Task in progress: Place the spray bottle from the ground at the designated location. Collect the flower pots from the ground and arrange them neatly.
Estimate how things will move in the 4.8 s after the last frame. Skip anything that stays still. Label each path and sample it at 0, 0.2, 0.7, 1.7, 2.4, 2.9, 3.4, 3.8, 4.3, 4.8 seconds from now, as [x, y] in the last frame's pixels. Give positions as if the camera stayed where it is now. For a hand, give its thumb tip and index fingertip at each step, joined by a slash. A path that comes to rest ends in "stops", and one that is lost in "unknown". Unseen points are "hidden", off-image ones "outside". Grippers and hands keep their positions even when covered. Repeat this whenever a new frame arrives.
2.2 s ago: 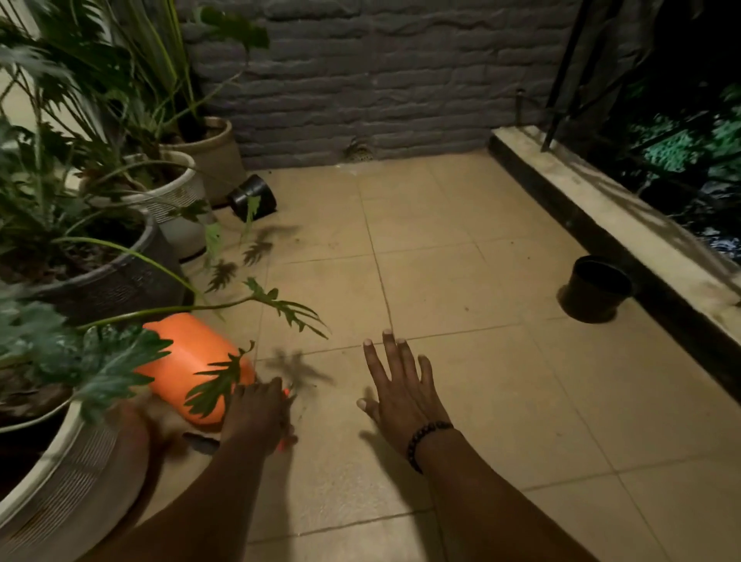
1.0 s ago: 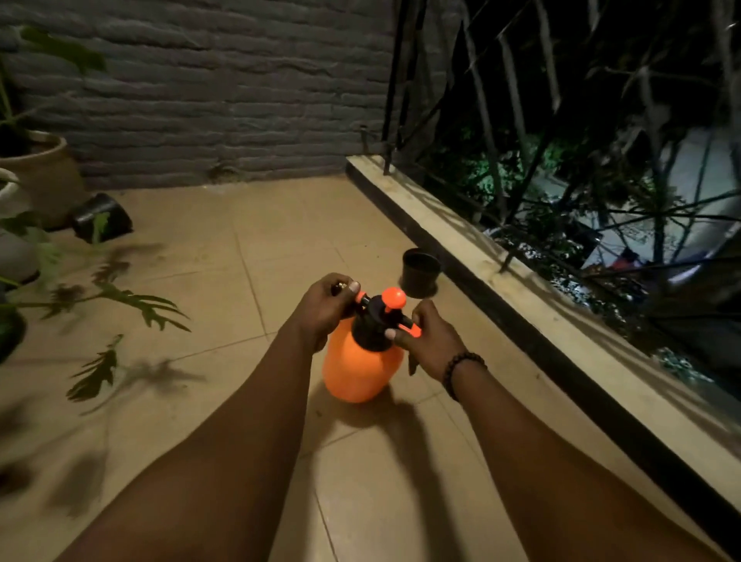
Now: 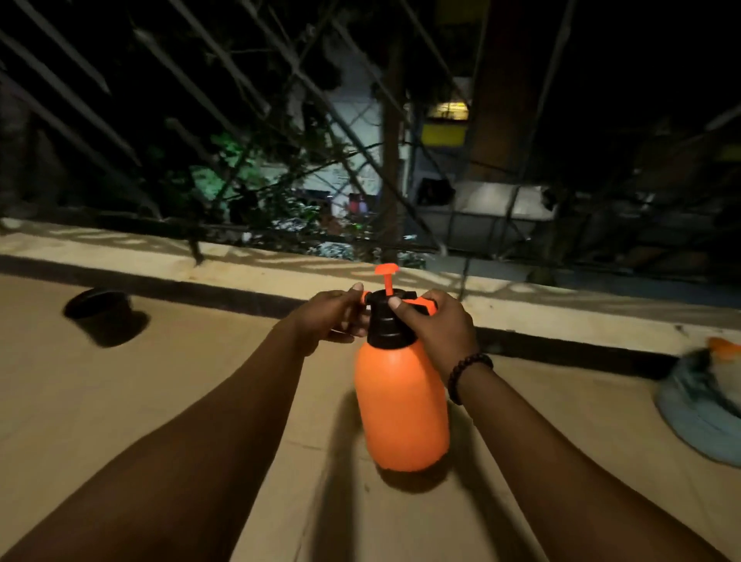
orange pump spray bottle: [401, 396] [488, 414] [724, 518] hidden hidden hidden hidden hidden hidden hidden
left hand: [363, 282]/[372, 307] [439, 300]/[442, 340] [606, 423]/[618, 416] unknown
right hand: [392, 299]/[408, 311] [476, 300]/[492, 309] outside unknown

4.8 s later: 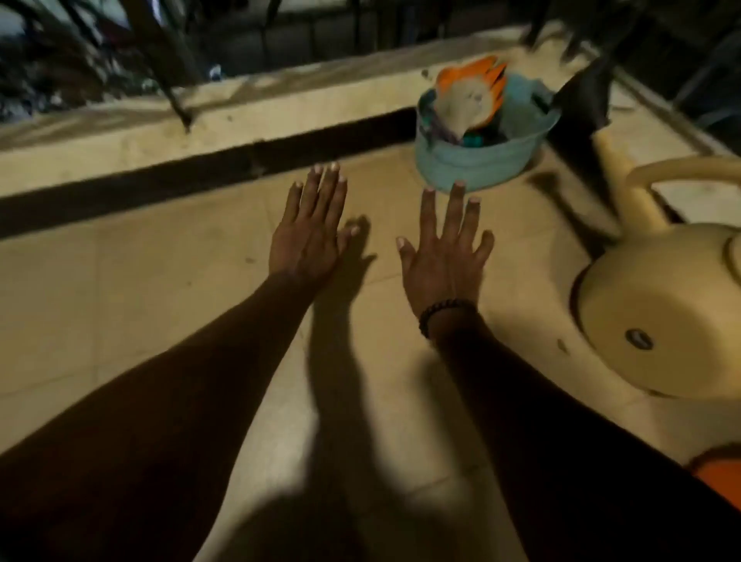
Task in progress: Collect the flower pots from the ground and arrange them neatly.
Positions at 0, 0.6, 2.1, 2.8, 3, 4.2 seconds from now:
left hand: [355, 221]/[339, 171] outside unknown
right hand: [404, 241]/[437, 193] outside unknown

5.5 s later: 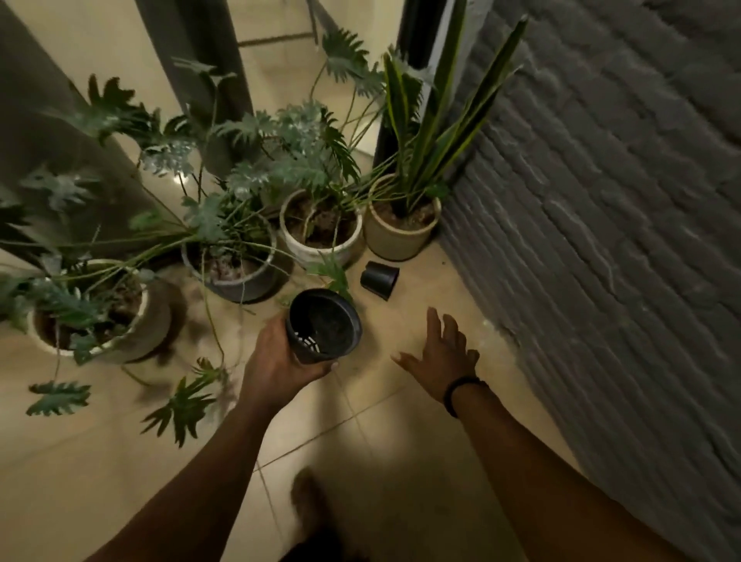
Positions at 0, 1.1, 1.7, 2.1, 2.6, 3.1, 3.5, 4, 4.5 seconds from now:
small black plastic flower pot: [323, 327] [368, 309] [377, 313] [378, 319] [414, 295] [363, 294] [207, 481] outside hidden
small black plastic flower pot: [380, 279] [380, 279] [375, 275] [393, 288] [439, 279] [426, 255] [316, 335] outside outside
left hand: [338, 365]/[300, 309] [396, 310]/[355, 313] [394, 322]/[355, 310] [398, 326]/[365, 320] [446, 310]/[395, 296] [412, 317]/[296, 307] [310, 482]/[119, 533] outside unknown
right hand: [394, 351]/[434, 306] [413, 283]/[423, 247] [382, 296]/[385, 262] [397, 299]/[400, 273] [446, 288]/[434, 243] [440, 273]/[396, 204] [324, 365]/[245, 272] outside outside

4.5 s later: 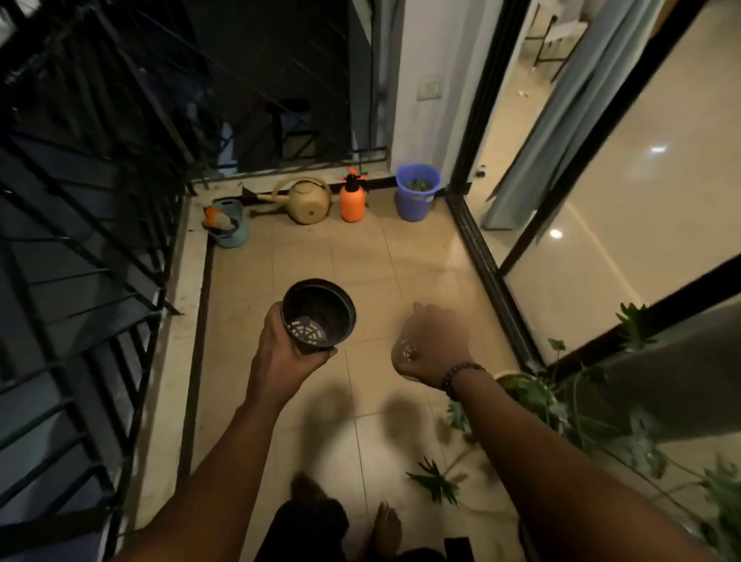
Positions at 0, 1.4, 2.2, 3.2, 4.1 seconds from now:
small black plastic flower pot: [317, 315] [205, 213] [219, 263] [217, 285] [218, 287]
small black plastic flower pot: [409, 351] [267, 216] [254, 246] [231, 258] [231, 260]
left hand: [336, 351]/[286, 299] [223, 226]/[185, 214] [228, 270]/[212, 265] [220, 298]/[210, 291] [221, 299]/[210, 288]
right hand: [397, 359]/[417, 307] [256, 218]/[261, 193] [242, 245]/[246, 227] [220, 262]/[218, 243] [234, 267]/[234, 243]

